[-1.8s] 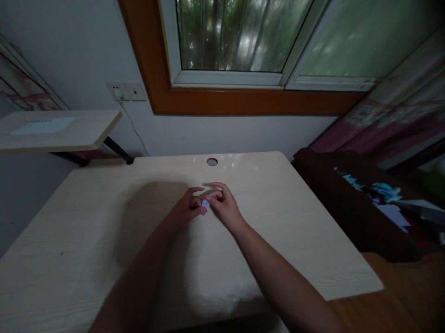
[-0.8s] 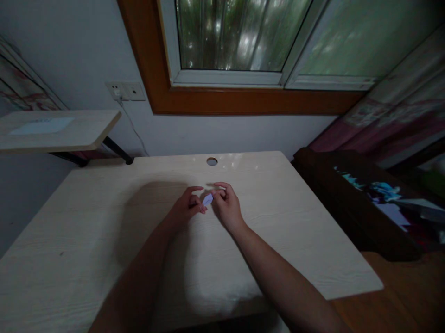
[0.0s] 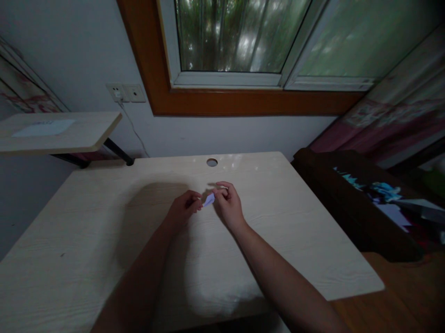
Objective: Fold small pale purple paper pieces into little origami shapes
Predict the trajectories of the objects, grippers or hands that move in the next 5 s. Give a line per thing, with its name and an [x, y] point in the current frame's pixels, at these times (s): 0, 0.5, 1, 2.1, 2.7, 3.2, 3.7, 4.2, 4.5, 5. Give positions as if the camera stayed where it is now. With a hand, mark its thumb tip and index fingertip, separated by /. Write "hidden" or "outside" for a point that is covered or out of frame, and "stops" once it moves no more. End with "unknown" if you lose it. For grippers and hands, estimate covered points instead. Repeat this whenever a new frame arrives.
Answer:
small pale purple folded paper: [209, 200] [205, 203] [199, 194] [202, 200] stops
left hand: [200, 203]/[202, 198] [206, 206]/[203, 209] [199, 197]/[196, 205] [200, 201]/[199, 201] [199, 200]/[198, 201] [197, 197]/[196, 201] [194, 194]/[196, 201] [198, 199]/[198, 191] [198, 199]/[198, 197] [197, 197]/[197, 196]
right hand: [216, 191]/[217, 185] [209, 198]/[208, 191] [206, 198]/[205, 200] [205, 202]/[204, 203] [204, 202]/[203, 204] [203, 204]/[202, 206] [205, 200]/[205, 204] [205, 201]/[205, 205] [205, 200]/[204, 202] [204, 202]/[203, 200]

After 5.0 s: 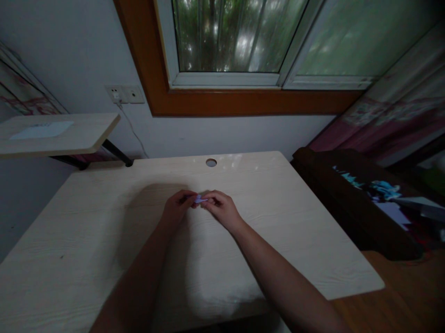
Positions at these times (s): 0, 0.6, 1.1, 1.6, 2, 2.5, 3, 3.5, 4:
left hand: [195, 197]/[196, 196] [199, 204]/[199, 199] [199, 203]/[199, 199] [199, 204]/[198, 201] [198, 203]/[197, 199] [198, 202]/[196, 196] [201, 205]/[200, 199] stops

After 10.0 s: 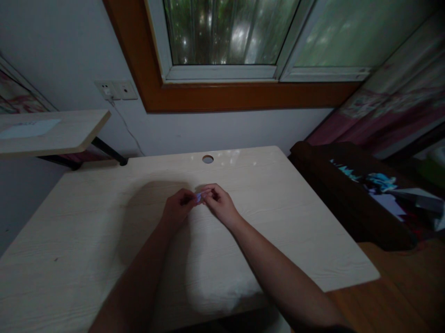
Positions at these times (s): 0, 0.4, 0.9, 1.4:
right hand: [204, 196]/[202, 190] [202, 197]/[200, 194] [201, 199]/[199, 201] [201, 199]/[199, 201]

